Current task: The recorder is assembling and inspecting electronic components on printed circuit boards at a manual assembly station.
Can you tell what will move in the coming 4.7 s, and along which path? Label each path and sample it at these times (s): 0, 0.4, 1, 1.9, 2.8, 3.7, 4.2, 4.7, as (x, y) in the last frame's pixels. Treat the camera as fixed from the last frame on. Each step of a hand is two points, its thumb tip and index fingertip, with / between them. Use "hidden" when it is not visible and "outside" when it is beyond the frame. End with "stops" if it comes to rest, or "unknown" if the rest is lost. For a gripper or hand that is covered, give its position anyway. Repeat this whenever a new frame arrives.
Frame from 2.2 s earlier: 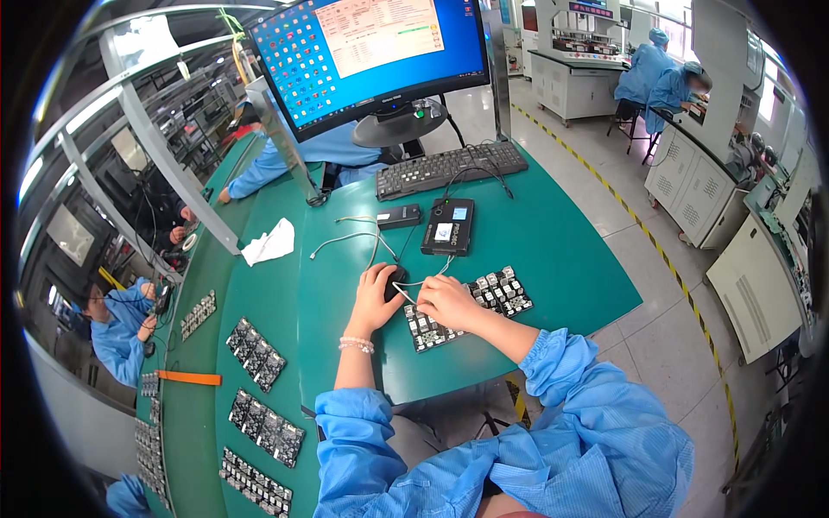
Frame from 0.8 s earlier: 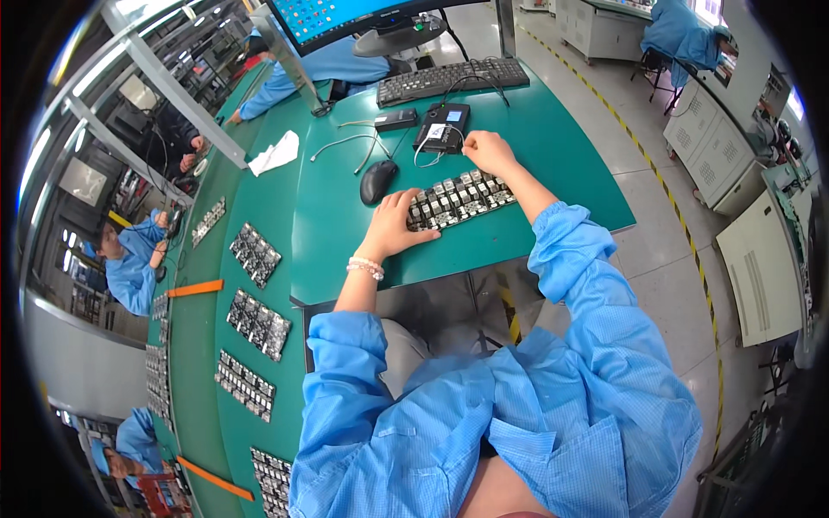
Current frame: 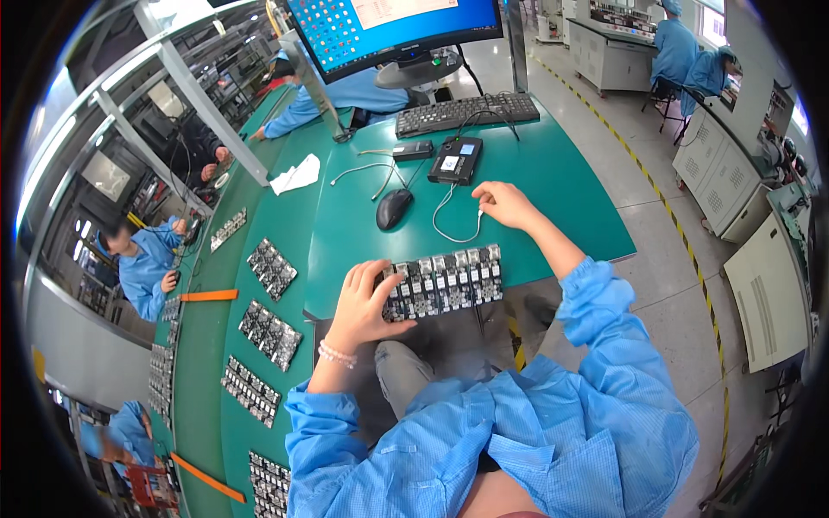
black circuit board panel: (440, 284) (459, 265) (438, 267) (431, 225) (403, 255) (414, 255) (393, 236) (446, 189)
small circuit board section: hidden hidden (383, 272) (282, 258) (215, 259) stops
small circuit board section: hidden hidden hidden hidden (370, 261) (371, 261) (353, 241) (191, 320)
white test cable: (448, 237) (437, 205) (448, 210) stops
left hand: (410, 317)/(397, 271) (426, 293)/(425, 237) (389, 246)/(391, 243) (262, 246)/(271, 238) (373, 239)/(377, 231) (375, 239)/(379, 233) (351, 212)/(352, 210) (179, 305)/(180, 300)
right hand: (480, 206)/(477, 197) (437, 254)/(444, 235) (420, 246)/(431, 242) (398, 194)/(410, 189) (376, 233)/(388, 220) (405, 233)/(399, 229) (381, 211)/(382, 207) (433, 160)/(430, 157)

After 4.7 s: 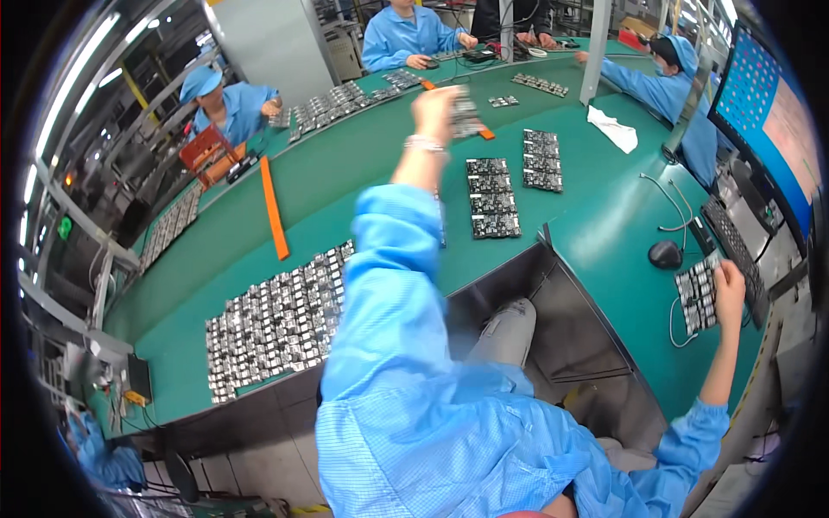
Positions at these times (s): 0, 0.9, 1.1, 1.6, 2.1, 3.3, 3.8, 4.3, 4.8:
black circuit board panel: (700, 295) (690, 347) (677, 338) (676, 350) (657, 305) (501, 118) (503, 122) (489, 104) (508, 109)
small circuit board section: (465, 114) (273, 218) (274, 214) (278, 204) (270, 199) stops
left hand: (454, 90)/(456, 88) (249, 218)/(245, 228) (275, 199)/(266, 204) (288, 215)/(269, 207) (316, 162)/(295, 146) (491, 107)/(483, 114) (490, 132)/(482, 127) (498, 131)/(484, 119) (550, 147)/(519, 131)
right hand: (717, 271)/(715, 265) (712, 331)/(707, 328) (698, 321)/(693, 319) (696, 338)/(693, 337) (667, 302)/(666, 303) (604, 342)/(614, 310) stops

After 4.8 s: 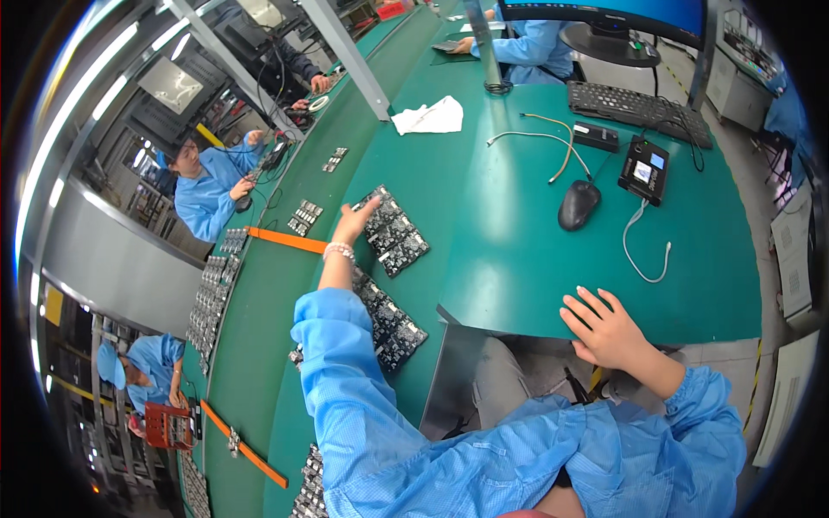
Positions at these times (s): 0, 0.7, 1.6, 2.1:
black circuit board panel: (392, 232) (386, 245) (611, 326) (573, 276)
white test cable: (635, 265) (635, 265) (649, 209) (632, 207)
left hand: (380, 201)/(345, 207) (387, 215)/(340, 202) (579, 256)/(613, 266) (518, 261)/(528, 238)
right hand: (580, 342)/(566, 313) (634, 283)/(625, 265) (643, 237)/(634, 233) (625, 241)/(619, 241)

